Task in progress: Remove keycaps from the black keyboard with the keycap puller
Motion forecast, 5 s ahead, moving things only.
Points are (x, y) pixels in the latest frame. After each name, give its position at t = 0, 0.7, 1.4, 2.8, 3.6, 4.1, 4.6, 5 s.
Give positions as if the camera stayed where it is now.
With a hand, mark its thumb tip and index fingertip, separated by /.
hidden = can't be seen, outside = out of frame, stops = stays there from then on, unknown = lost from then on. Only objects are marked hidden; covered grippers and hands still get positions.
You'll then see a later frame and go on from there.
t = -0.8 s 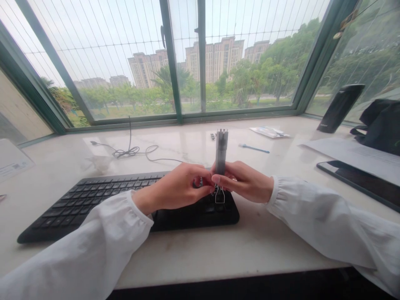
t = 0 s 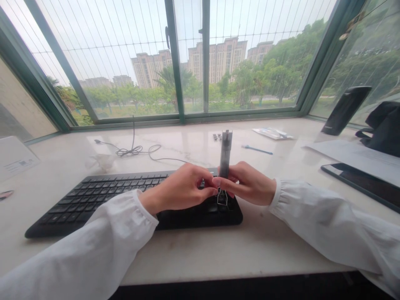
gray keycap puller with wire loops: (225, 163) (226, 163) (222, 163) (230, 170) (228, 169) (231, 171) stops
left hand: (215, 190)/(213, 196) (214, 192)/(210, 197) (215, 194)/(211, 198) (223, 236)/(225, 181) stops
right hand: (213, 184)/(219, 191) (214, 189)/(214, 191) (214, 188)/(214, 190) (218, 197)/(220, 191) (218, 191)/(219, 191) (219, 196)/(220, 192) stops

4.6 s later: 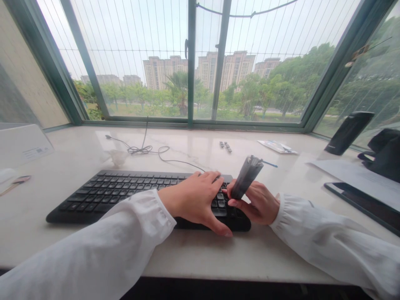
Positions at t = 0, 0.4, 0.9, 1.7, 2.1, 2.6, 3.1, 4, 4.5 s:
gray keycap puller with wire loops: (244, 180) (243, 178) (237, 172) (242, 178) (238, 162) (261, 147) (254, 178) (241, 158) (253, 165)
small black keycap: hidden hidden hidden hidden hidden (257, 192) (255, 193) (229, 172) (228, 170)
left hand: (229, 240)/(232, 187) (229, 240)/(232, 187) (230, 239)/(234, 185) (230, 240)/(232, 186) (229, 238)/(227, 180) (229, 238)/(226, 180) (229, 238)/(226, 180) (230, 177)/(226, 172) (225, 174)/(228, 169)
right hand: (231, 203)/(231, 199) (231, 200)/(230, 198) (229, 194)/(227, 193) (231, 200)/(230, 198) (233, 179)/(233, 181) (251, 159)/(255, 167) (258, 197)/(251, 189) (232, 174)/(235, 181) (232, 174)/(234, 169)

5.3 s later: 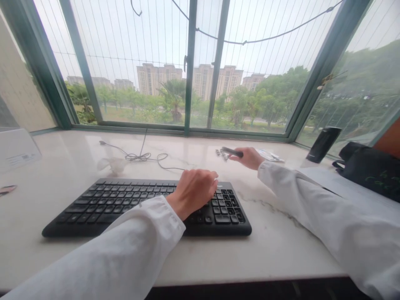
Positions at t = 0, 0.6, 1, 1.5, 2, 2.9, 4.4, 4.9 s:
gray keycap puller with wire loops: (234, 152) (221, 150) (220, 151) (223, 143) (265, 153) (260, 187) (248, 185) (249, 187)
left hand: (216, 181)/(217, 179) (216, 181)/(211, 187) (215, 180)/(211, 187) (214, 180)/(209, 188) (234, 209)/(223, 197) (233, 235)/(218, 207) (239, 216)/(234, 218) (243, 221)/(235, 227)
right hand: (230, 159)/(232, 158) (222, 157)/(222, 155) (221, 157)/(222, 155) (221, 149)/(224, 151) (256, 159)/(244, 166) (237, 207)/(249, 206) (239, 215)/(241, 210) (243, 212)/(245, 217)

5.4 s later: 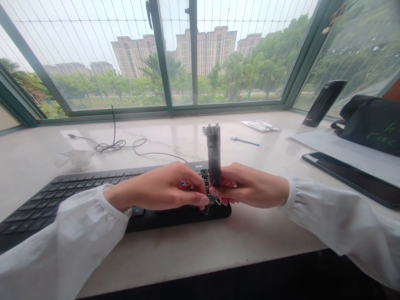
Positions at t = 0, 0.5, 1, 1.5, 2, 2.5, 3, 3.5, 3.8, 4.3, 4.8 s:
gray keycap puller with wire loops: (214, 161) (207, 161) (210, 163) (210, 162) (205, 161) (214, 162) (216, 159) (217, 161) (216, 160) (217, 161) (219, 162)
left hand: (211, 203)/(204, 209) (207, 206)/(197, 212) (213, 171)/(209, 166) (217, 169)/(210, 171) (212, 166)/(207, 171) (210, 193)/(191, 199) (207, 197)/(208, 199) (205, 199)/(209, 198) (205, 197)/(209, 196) (205, 195)/(209, 196) (207, 199)/(208, 199)
right hand: (212, 193)/(214, 197) (212, 193)/(211, 194) (211, 192)/(199, 182) (209, 193)/(197, 183) (207, 193)/(206, 191) (208, 192)/(210, 193) (209, 190)/(208, 188) (209, 191)/(208, 189) (209, 190)/(208, 188) (210, 189)/(209, 188) (216, 198)/(208, 191)

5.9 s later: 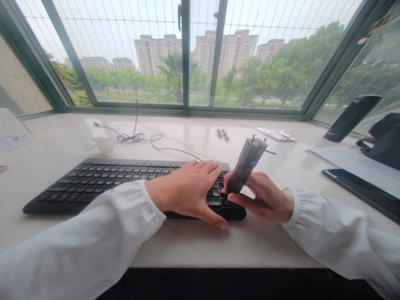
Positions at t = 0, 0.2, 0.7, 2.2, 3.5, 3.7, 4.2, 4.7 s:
gray keycap puller with wire loops: (244, 169) (244, 169) (243, 166) (239, 164) (239, 163) (236, 163) (248, 157) (258, 169)
right hand: (230, 196)/(229, 192) (230, 195)/(229, 192) (231, 191)/(229, 189) (229, 189)/(227, 187) (228, 187)/(226, 186) (228, 188)/(226, 185) (232, 182)/(231, 179) (231, 189)/(242, 187)

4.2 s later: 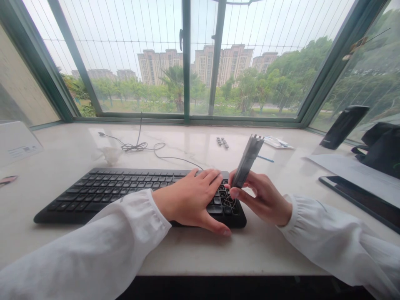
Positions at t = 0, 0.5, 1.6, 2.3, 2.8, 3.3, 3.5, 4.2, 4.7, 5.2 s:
gray keycap puller with wire loops: (245, 167) (255, 177) (262, 184) (262, 183) (254, 177) (265, 187) (263, 184) (258, 182) (237, 172) (216, 167)
right hand: (232, 190)/(231, 187) (231, 197)/(241, 194) (230, 199)/(244, 199) (231, 199)/(242, 201) (226, 196)/(240, 200) (229, 200)/(241, 202) (230, 197)/(239, 200) (228, 207)/(230, 199) (226, 206)/(227, 202) (229, 195)/(224, 195)

